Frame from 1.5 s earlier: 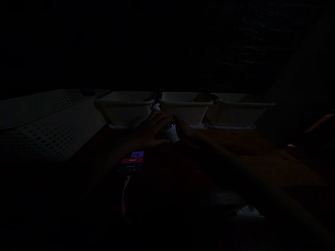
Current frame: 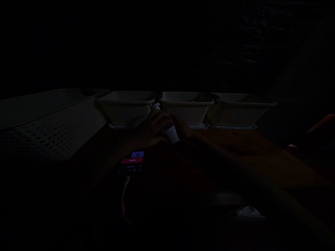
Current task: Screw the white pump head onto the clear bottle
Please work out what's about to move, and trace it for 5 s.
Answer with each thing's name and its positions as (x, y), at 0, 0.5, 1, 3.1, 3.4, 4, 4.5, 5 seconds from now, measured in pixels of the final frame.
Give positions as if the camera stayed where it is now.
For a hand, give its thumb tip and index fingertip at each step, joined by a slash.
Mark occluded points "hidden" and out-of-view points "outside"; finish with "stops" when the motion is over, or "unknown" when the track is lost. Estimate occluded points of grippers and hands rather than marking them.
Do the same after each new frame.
left hand: (167, 138)/(175, 125) (167, 138)/(175, 125) (167, 138)/(175, 125) (160, 135)/(176, 128) stops

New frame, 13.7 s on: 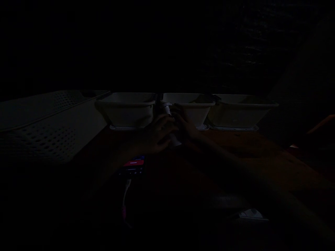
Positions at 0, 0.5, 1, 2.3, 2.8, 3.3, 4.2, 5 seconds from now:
left hand: (169, 138)/(179, 130) (173, 141)/(180, 134) (172, 137)/(177, 135) (169, 140)/(170, 117) (169, 140)/(171, 119) stops
right hand: (173, 113)/(173, 105) (173, 113)/(168, 112) (173, 115)/(167, 116) unknown

